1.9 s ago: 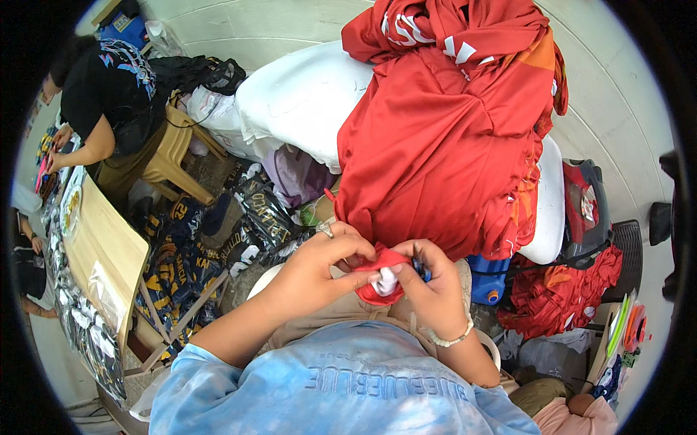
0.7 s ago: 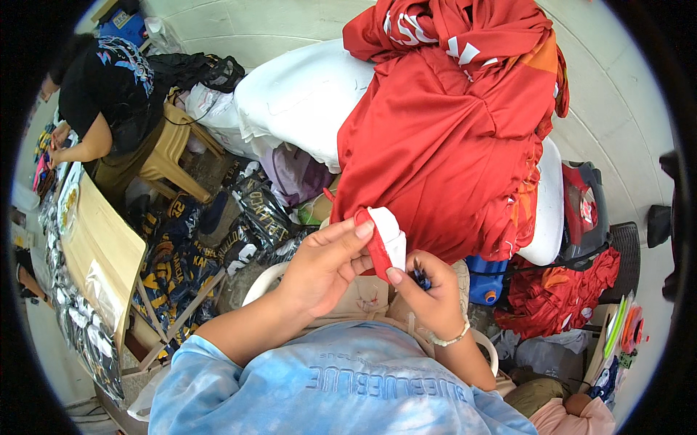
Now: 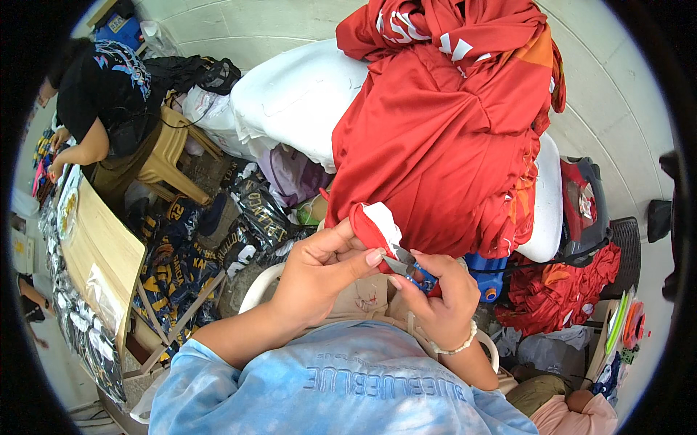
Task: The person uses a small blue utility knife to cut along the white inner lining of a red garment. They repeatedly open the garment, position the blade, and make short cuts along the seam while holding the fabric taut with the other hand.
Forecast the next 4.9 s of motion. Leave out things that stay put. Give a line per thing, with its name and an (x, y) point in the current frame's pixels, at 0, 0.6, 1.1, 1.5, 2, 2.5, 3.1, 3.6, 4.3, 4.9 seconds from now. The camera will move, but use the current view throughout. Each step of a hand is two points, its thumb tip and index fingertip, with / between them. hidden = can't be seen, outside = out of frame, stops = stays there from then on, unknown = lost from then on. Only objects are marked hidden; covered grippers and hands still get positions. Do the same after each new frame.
red garment with white-lined cuff: (376, 231) (381, 234) (376, 231) (378, 235) (378, 235) (376, 228) (380, 230) (378, 231) (368, 253) (374, 278)
small blue thread snips: (414, 273) (417, 273) (431, 262) (414, 277) (415, 279) (419, 275) (414, 276) (412, 277) (424, 250) (442, 249)
left hand: (377, 259)/(383, 219) (383, 264)/(389, 224) (373, 250)/(380, 215) (376, 257)/(382, 219) (375, 257)/(382, 220) (379, 257)/(383, 212) (380, 262)/(385, 215) (379, 266)/(384, 219) (336, 226)/(368, 219) (336, 236)/(355, 267)
right hand: (393, 278)/(418, 257) (396, 278)/(418, 262) (414, 274)/(430, 255) (398, 285)/(421, 262) (401, 285)/(421, 269) (399, 286)/(419, 261) (396, 289)/(415, 265) (395, 286)/(414, 268) (407, 262)/(402, 250) (426, 257)/(415, 237)

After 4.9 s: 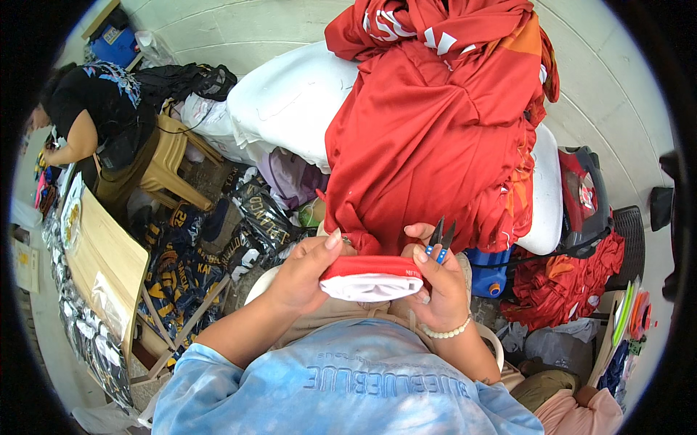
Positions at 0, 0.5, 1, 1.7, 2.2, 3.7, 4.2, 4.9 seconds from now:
red garment with white-lined cuff: (370, 275) (390, 296) (368, 238) (379, 234) (376, 227) stops
small blue thread snips: (438, 245) (438, 251) (420, 259) (429, 251) (432, 256) (413, 286) (414, 279) (413, 274)
left hand: (330, 235)/(350, 266) (378, 292)/(369, 306) (350, 225)/(365, 217) (366, 229)/(379, 209) (374, 245)/(373, 201) (383, 273)/(371, 204) (388, 270)/(377, 202) (385, 271)/(370, 200)
right hand: (421, 253)/(410, 234) (411, 254)/(410, 241) (386, 265)/(394, 249) (401, 263)/(408, 258) (402, 264)/(407, 245) (392, 298)/(414, 276) (396, 290)/(416, 270) (398, 282)/(416, 273)

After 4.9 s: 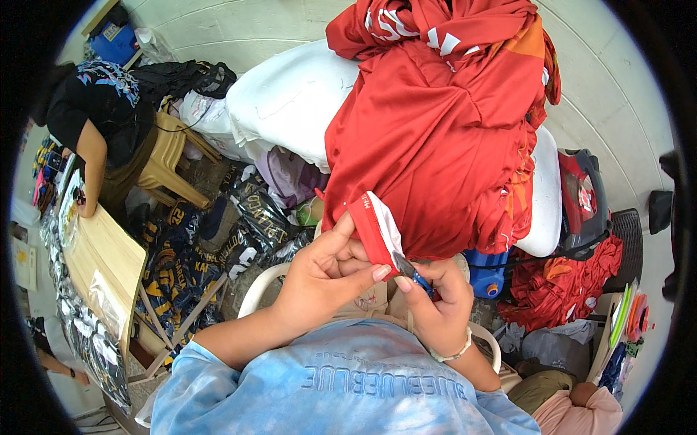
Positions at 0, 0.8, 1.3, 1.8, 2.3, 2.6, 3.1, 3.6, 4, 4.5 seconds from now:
left hand: (384, 273)/(370, 201) (377, 257)/(376, 207) (381, 262)/(378, 208) (386, 267)/(382, 211) (382, 256)/(369, 196) (369, 243)/(366, 194) (372, 250)/(369, 203) (375, 255)/(371, 204) (378, 260)/(374, 208) (372, 249)/(368, 201)
right hand: (398, 283)/(415, 274) (391, 289)/(411, 267) (392, 288)/(409, 267) (396, 286)/(413, 269) (392, 286)/(406, 278) (394, 283)/(413, 267) (385, 286)/(407, 261) (388, 284)/(405, 265) (391, 283)/(408, 266) (387, 283)/(401, 275)

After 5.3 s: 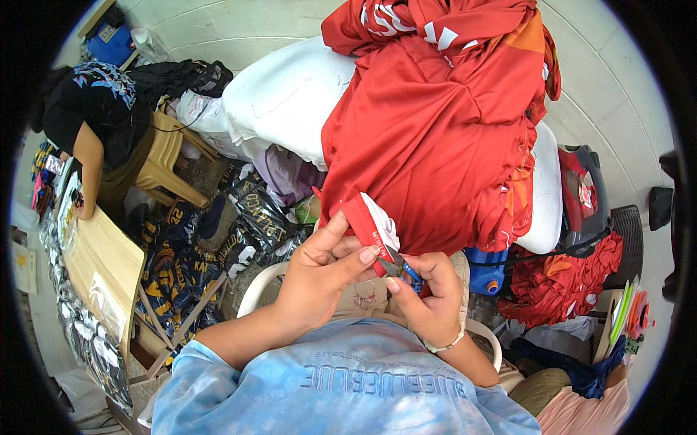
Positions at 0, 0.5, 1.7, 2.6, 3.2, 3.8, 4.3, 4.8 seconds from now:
left hand: (371, 253)/(368, 203) (374, 256)/(361, 199) (371, 253)/(369, 205) (366, 247)/(355, 192) (371, 251)/(360, 195) (369, 252)/(359, 199) (370, 249)/(359, 195) (365, 246)/(353, 193)

